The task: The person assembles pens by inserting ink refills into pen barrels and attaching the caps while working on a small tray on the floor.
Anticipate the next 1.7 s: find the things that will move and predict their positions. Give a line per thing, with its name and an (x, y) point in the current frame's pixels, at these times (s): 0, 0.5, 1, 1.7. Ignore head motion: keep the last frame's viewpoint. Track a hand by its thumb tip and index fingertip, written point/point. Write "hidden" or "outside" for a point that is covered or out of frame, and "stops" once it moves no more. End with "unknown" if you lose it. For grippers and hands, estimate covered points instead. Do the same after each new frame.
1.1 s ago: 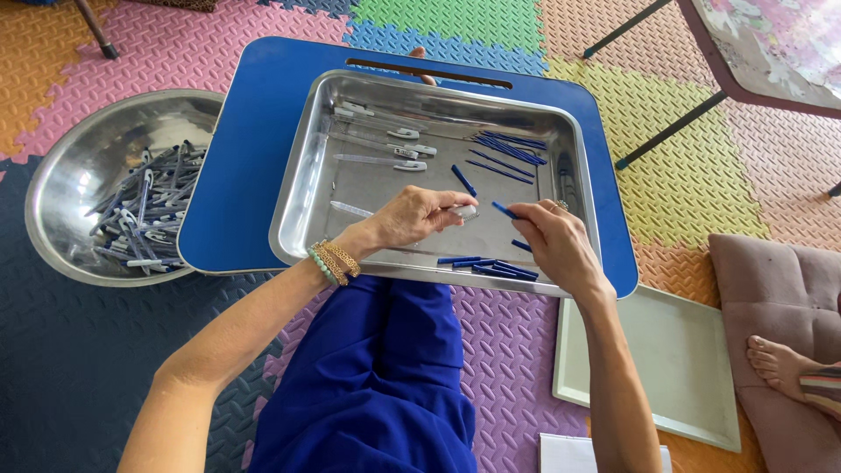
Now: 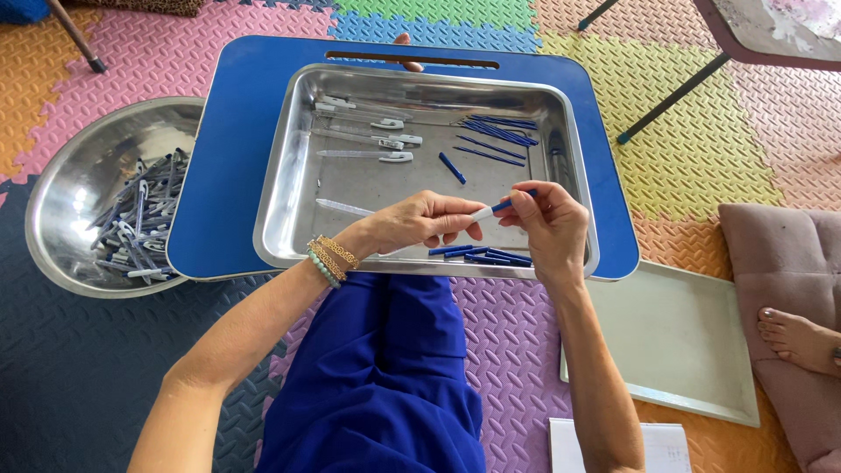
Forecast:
clear pen barrel with white cap: (449, 227) (451, 227) (440, 238) (418, 241)
blue pen piece: (513, 201) (507, 203) (503, 198) (477, 206)
left hand: (470, 221)/(490, 208) (472, 216)/(492, 210) (473, 213)/(491, 208) (448, 218)/(473, 200)
right hand: (517, 194)/(516, 187) (512, 194)/(510, 190) (517, 196)/(514, 189) (486, 192)/(478, 195)

